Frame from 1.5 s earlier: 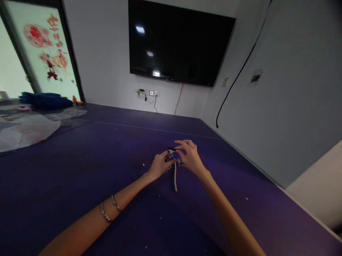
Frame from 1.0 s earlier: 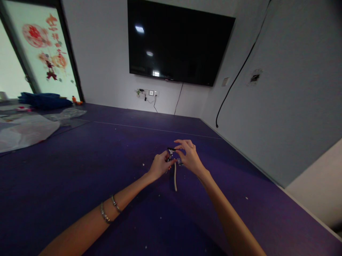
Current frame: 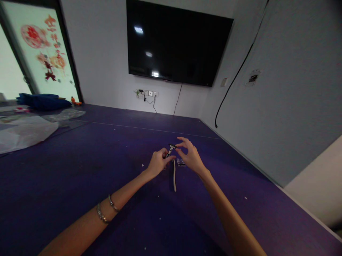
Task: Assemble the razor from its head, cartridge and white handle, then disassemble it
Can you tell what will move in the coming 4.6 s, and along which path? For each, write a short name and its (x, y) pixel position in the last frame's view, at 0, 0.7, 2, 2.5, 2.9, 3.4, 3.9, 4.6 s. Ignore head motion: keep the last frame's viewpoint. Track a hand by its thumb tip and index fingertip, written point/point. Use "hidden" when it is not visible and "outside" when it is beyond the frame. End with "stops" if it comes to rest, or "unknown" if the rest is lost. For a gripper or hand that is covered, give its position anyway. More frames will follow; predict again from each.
black and silver razor: (169, 152) (164, 155) (168, 171) stops
single dark razor cartridge: (173, 146) (167, 139) (156, 159) (157, 159) (160, 155) (171, 157) (176, 158) (180, 161)
left hand: (175, 157)/(170, 158) (168, 144)/(173, 151) (153, 161)/(154, 160) (153, 159)/(154, 161) (158, 156)/(159, 156) (169, 159)/(170, 159) (177, 164)/(177, 153) (179, 166)/(179, 155)
right hand: (178, 149)/(177, 139) (164, 158)/(166, 165) (173, 164)/(175, 168) (181, 157)/(182, 161) (180, 155)/(178, 155) (175, 158)/(173, 159) (185, 157)/(183, 157) (185, 161)/(182, 161)

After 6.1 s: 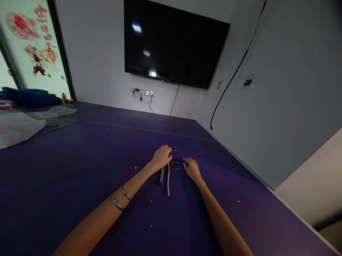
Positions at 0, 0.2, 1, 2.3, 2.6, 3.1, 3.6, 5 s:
black and silver razor: (162, 176) (162, 176) (161, 173) (215, 180) (216, 180) (219, 185) stops
long white handle: (168, 179) (168, 179) (168, 179) (169, 178) (169, 179) (183, 176) (214, 175) (231, 191)
left hand: (171, 156)/(172, 154) (168, 157)/(166, 157) (163, 177)/(160, 179) (172, 179)/(166, 180) (169, 178)/(167, 179) (181, 177)/(177, 176) (181, 173)/(175, 174) (175, 168)/(176, 160)
right hand: (185, 163)/(182, 160) (185, 163)/(182, 160) (186, 163)/(184, 158) (214, 176)/(214, 179) (216, 178)/(216, 180) (181, 167)/(180, 165) (207, 166)/(207, 169) (212, 170)/(209, 167)

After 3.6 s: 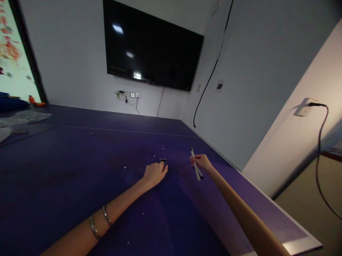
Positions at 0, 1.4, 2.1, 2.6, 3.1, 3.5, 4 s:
long white handle: (195, 164) (209, 176) (206, 173) stops
bunch of razor cartridges: (164, 161) (164, 161) (188, 164) (208, 166) stops
left hand: (167, 166)/(163, 169) (162, 164)/(164, 157) (175, 170)/(175, 161) (158, 169)/(161, 164) (153, 170)/(156, 165) (130, 166)/(133, 161) (117, 168)/(118, 163)
right hand: (190, 158)/(190, 161) (194, 162)/(192, 160) (189, 170)/(184, 160) (213, 168)/(204, 162) (211, 167)/(203, 160) (186, 165)/(181, 158) (173, 173)/(171, 169)

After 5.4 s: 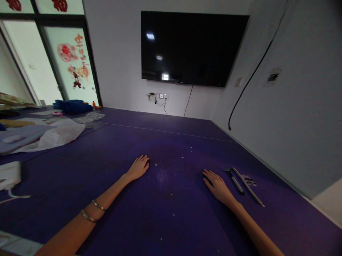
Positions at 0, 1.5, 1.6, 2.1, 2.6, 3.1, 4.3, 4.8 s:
black and silver razor: (236, 182) (223, 167) (214, 166) (194, 169) (176, 165) stops
long white handle: (249, 188) (249, 188) (249, 188) (249, 188) (249, 188) (249, 188) (247, 185) (213, 175)
left hand: (148, 164)/(149, 160) (165, 158)/(167, 159) (180, 162)/(180, 164) (196, 165)/(192, 174) (178, 162)/(176, 166) (178, 163)/(173, 165) (176, 168)/(172, 171) (174, 164)/(172, 169)
right hand: (205, 180)/(202, 173) (228, 175)/(225, 177) (219, 173)/(217, 177) (197, 176)/(194, 176) (205, 177)/(203, 184) (220, 184)/(217, 189) (247, 188)/(251, 191) (214, 177)/(214, 182)

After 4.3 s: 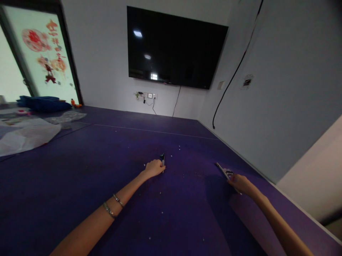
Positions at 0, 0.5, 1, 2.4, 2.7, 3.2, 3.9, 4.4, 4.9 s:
long white handle: (228, 178) (199, 171) (173, 166) stops
bunch of razor cartridges: (229, 173) (229, 173) (229, 173) (230, 171) (230, 171) (216, 167) (182, 162) stops
right hand: (228, 180)/(231, 183) (200, 172)/(200, 178) (173, 170)/(175, 172) (231, 176)/(229, 167) (230, 175)/(228, 167) (215, 169)/(215, 159) (180, 166)/(181, 155) (181, 166)/(182, 155) (190, 165)/(189, 161)

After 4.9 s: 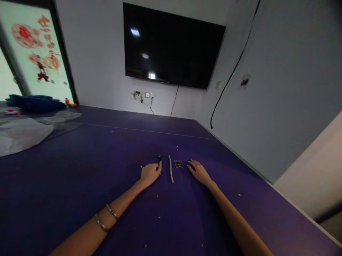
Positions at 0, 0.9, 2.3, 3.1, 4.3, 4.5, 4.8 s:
black and silver razor: (160, 164) (160, 164) (160, 164) (160, 164) (155, 162) (154, 163) (153, 166)
left hand: (159, 167)/(158, 171) (147, 161)/(146, 157) (147, 161)/(146, 157) (156, 160)/(154, 157) (156, 158)/(156, 159) unknown

